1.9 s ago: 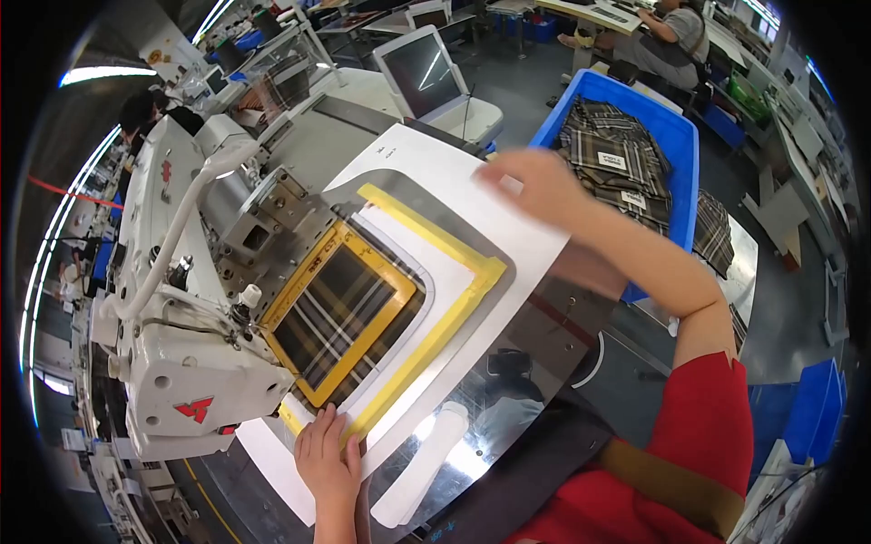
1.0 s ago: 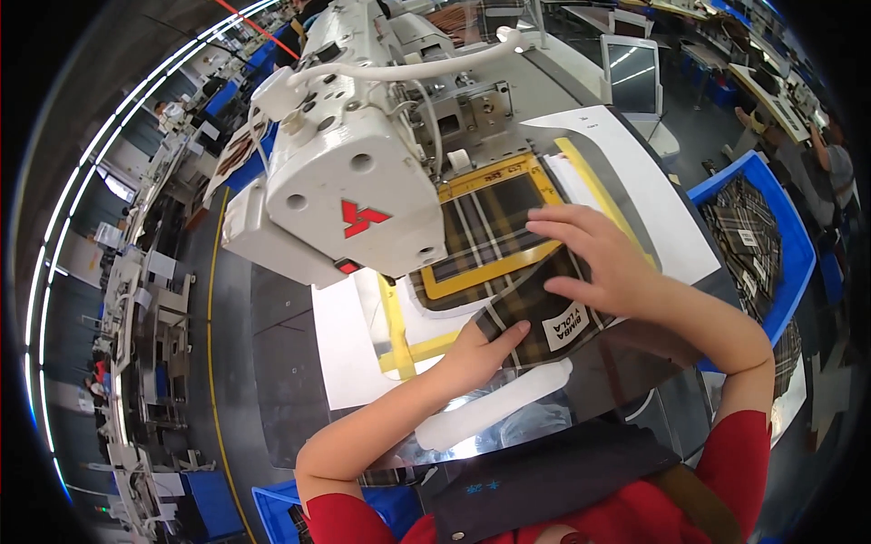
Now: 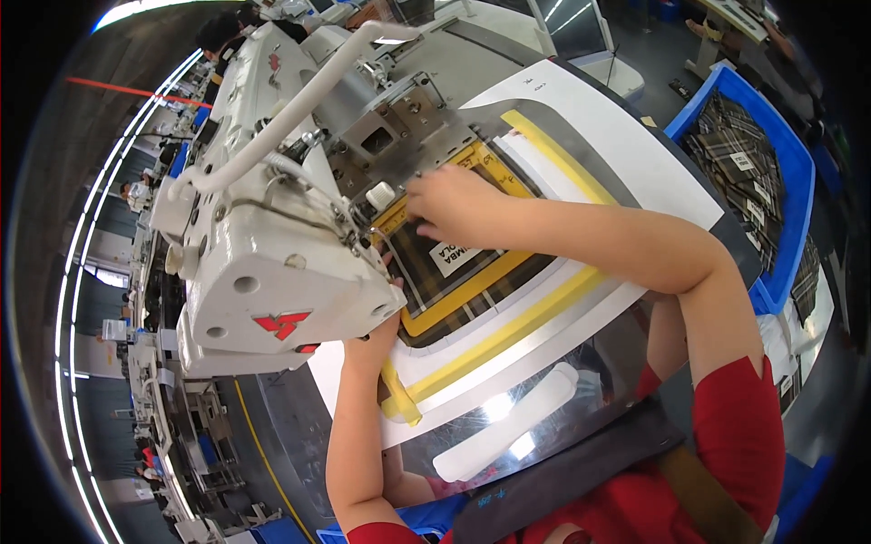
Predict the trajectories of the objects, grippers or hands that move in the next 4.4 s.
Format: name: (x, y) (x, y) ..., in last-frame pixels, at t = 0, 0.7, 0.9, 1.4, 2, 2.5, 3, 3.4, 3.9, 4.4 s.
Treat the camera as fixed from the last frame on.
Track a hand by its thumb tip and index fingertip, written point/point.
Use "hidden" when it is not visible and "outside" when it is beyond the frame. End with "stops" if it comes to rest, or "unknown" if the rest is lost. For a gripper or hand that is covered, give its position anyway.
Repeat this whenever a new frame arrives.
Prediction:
plaid pocket piece with white label: (456, 248) (460, 236) (461, 235) (464, 232) (463, 232) (466, 221) (462, 225) (465, 268) (476, 308) (481, 307)
plaid fabric panel: (470, 299) (470, 299) (470, 299) (470, 299) (470, 299) (470, 299) (470, 299) (458, 304) (466, 345) (479, 345)
left hand: (395, 284)/(384, 254) (401, 291)/(398, 270) (398, 299)/(395, 281) (389, 304)/(392, 280) (398, 292)/(396, 259) (403, 280)/(395, 244) (394, 275)/(395, 245) (386, 287)/(391, 265) (384, 313)/(373, 296) (402, 372)/(393, 348)
right hand: (421, 220)/(423, 210) (446, 326)/(427, 310) (450, 321)/(429, 308) (454, 317)/(436, 307) (457, 312)/(439, 303) (456, 301)/(444, 290) (458, 305)/(445, 295) (434, 277)/(416, 256) (450, 314)/(426, 294) (532, 263)/(513, 234)

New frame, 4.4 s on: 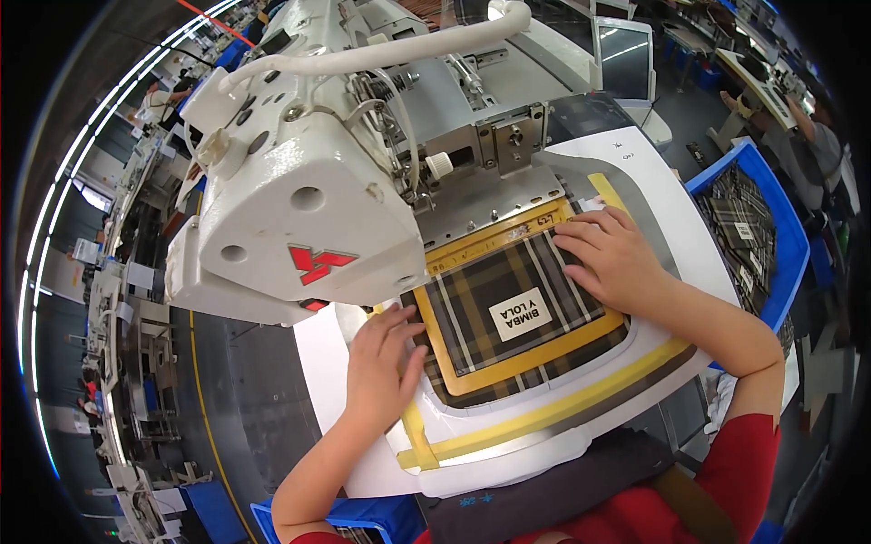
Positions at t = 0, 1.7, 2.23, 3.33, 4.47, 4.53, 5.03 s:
plaid pocket piece with white label: (514, 302) (512, 316) (511, 320) (485, 327) (454, 297) (449, 292) (411, 297)
plaid fabric panel: (524, 333) (519, 350) (509, 356) (492, 349) (459, 310) (455, 305) (420, 315)
left hand: (418, 351)/(416, 326) (460, 352)/(460, 322) (502, 332)/(500, 299) (513, 337)/(505, 294) (501, 345)/(498, 309) (499, 339)/(495, 304) (481, 315)/(470, 276)
right hand: (566, 273)/(556, 244) (555, 294)/(549, 263) (539, 308)/(527, 277) (553, 358)/(538, 337) (534, 320)/(518, 307) (532, 311)/(519, 300) (515, 264)/(510, 257)

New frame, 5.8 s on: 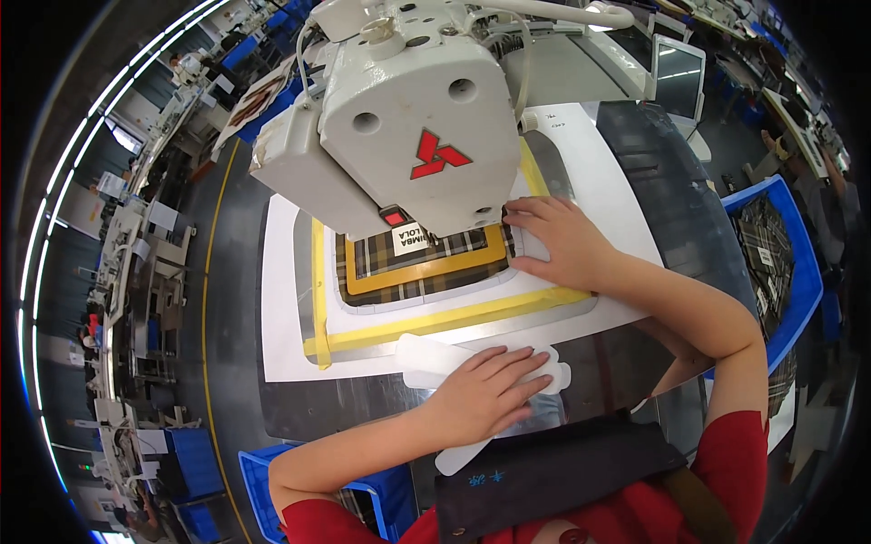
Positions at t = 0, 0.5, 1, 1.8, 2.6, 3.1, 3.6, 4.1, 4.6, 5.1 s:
plaid pocket piece with white label: (414, 241) (414, 241) (414, 241) (559, 116) (305, 508) (249, 512) stops
plaid fabric panel: (422, 272) (422, 272) (422, 272) (549, 140) (309, 513) (247, 515) stops
stack of white strips: (483, 367) (483, 364) (478, 387) (485, 422) (506, 347) (504, 356) (504, 365) stops
white rounded strip: hidden hidden hidden hidden hidden (480, 343) (482, 334) (453, 263) (473, 213) (486, 217)
left hand: (518, 405)/(550, 377) (514, 390)/(535, 350) (437, 384)/(448, 371) (524, 341)/(513, 265) (288, 502)/(276, 495) (462, 355)/(458, 327) (457, 339)/(443, 335) (420, 289)/(404, 290) (467, 307)/(453, 254) (458, 310)/(448, 258)
right hand: (519, 257)/(512, 221) (521, 258)/(514, 216) (573, 239)/(562, 203) (571, 182)/(569, 157) (500, 350)/(497, 333) (506, 368)/(488, 348) (499, 350)/(486, 328) (466, 250)/(488, 241) (491, 230)/(514, 219) (540, 216)/(568, 206)

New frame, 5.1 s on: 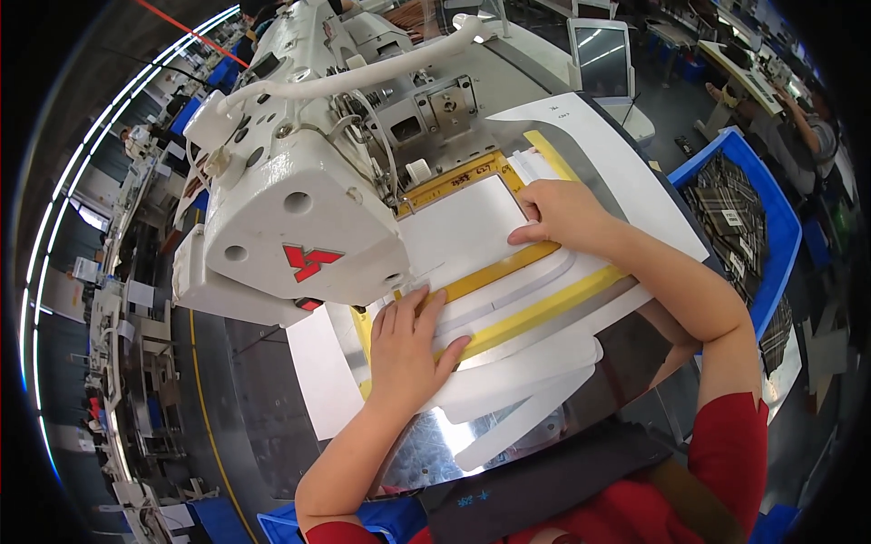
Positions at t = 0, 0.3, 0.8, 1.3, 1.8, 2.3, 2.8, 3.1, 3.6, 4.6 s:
plaid fabric panel: hidden hidden hidden (358, 477) (374, 472) (311, 497) (361, 428) (372, 404) (403, 337) (471, 238)
stack of white strips: (517, 375) (517, 375) (519, 380) (522, 365) (530, 352) (517, 404) (509, 418) (523, 408) stops
left hand: (459, 338)/(440, 293) (456, 342)/(442, 303) (517, 425)/(521, 392) (360, 464)/(350, 461) (396, 444)/(391, 442) (265, 488)/(270, 483) (362, 365)/(349, 350) (351, 328)/(344, 320) (357, 268)/(351, 246) (360, 253)/(360, 239)
right hand: (514, 235)/(538, 219) (510, 214)/(526, 211) (477, 304)/(446, 275) (526, 369)/(505, 351) (528, 353)/(516, 332) (550, 419)/(510, 418) (524, 424)/(487, 417) (429, 372)/(394, 378) (487, 333)/(462, 321) (507, 141)/(507, 138)

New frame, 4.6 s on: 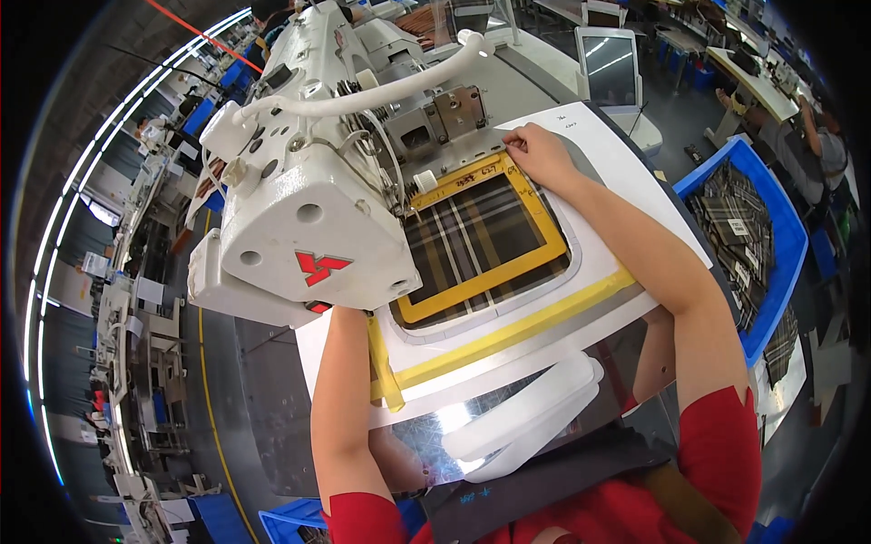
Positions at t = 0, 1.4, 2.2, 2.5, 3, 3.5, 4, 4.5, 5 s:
plaid pocket piece with white label: hidden hidden (730, 228) (733, 203) (527, 308) (474, 245) (463, 252) (476, 241) (475, 236)
left hand: (365, 255)/(365, 242) (452, 380)/(442, 342) (434, 373)/(431, 342) (451, 378)/(452, 344) (510, 317)/(510, 306) (364, 306)/(366, 295) (396, 272)/(388, 237) (405, 278)/(403, 251) (412, 286)/(406, 250)
right hand: (508, 147)/(509, 145) (550, 311)/(547, 285) (708, 232)/(716, 232) (734, 192)/(734, 193) (510, 274)/(513, 251) (443, 223)/(448, 208) (426, 228)/(430, 214) (448, 321)/(426, 304) (452, 314)/(436, 302)

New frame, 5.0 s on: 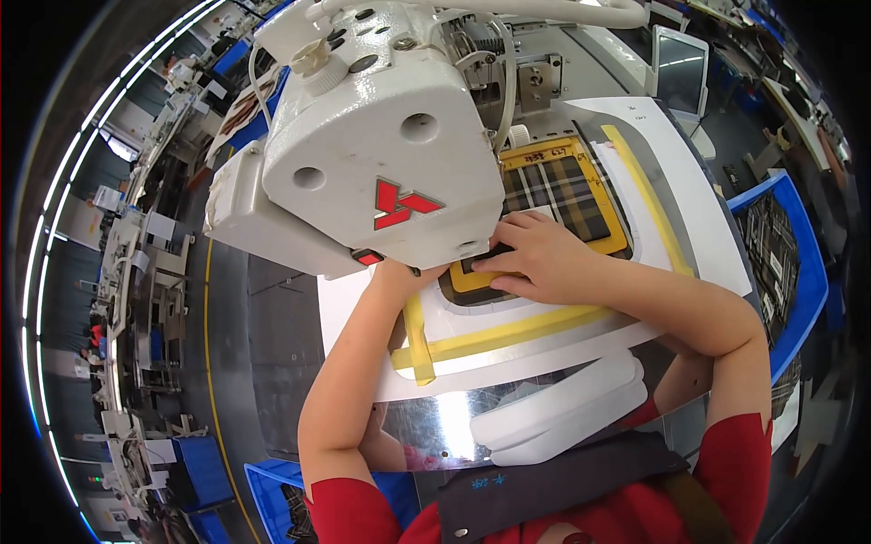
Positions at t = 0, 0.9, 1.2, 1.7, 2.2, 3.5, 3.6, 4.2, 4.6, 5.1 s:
plaid fabric panel: (547, 218) (547, 218) (547, 218) (547, 218) (521, 281) (542, 271) (544, 271) (545, 271) (546, 276) (541, 297)
plaid pocket piece with white label: (533, 208) (535, 207) (540, 201) (537, 205) (515, 251) (531, 250) (532, 252) (534, 252) (536, 254) (534, 269)
left hand: (455, 249)/(456, 209) (450, 233)/(458, 195) (459, 226)/(460, 184) (452, 225)/(457, 186) (416, 243)/(429, 224) (488, 291)/(489, 245) (487, 291)/(487, 245) (486, 289)/(487, 244) (486, 290)/(489, 246) (484, 308)/(486, 263)
right hand: (498, 285)/(483, 270) (500, 280)/(487, 265) (503, 271)/(493, 257) (502, 276)/(494, 262) (482, 249)/(470, 217) (587, 244)/(584, 206) (586, 245)/(583, 207) (583, 192)/(578, 182) (586, 189)/(589, 179) (596, 239)/(590, 221)

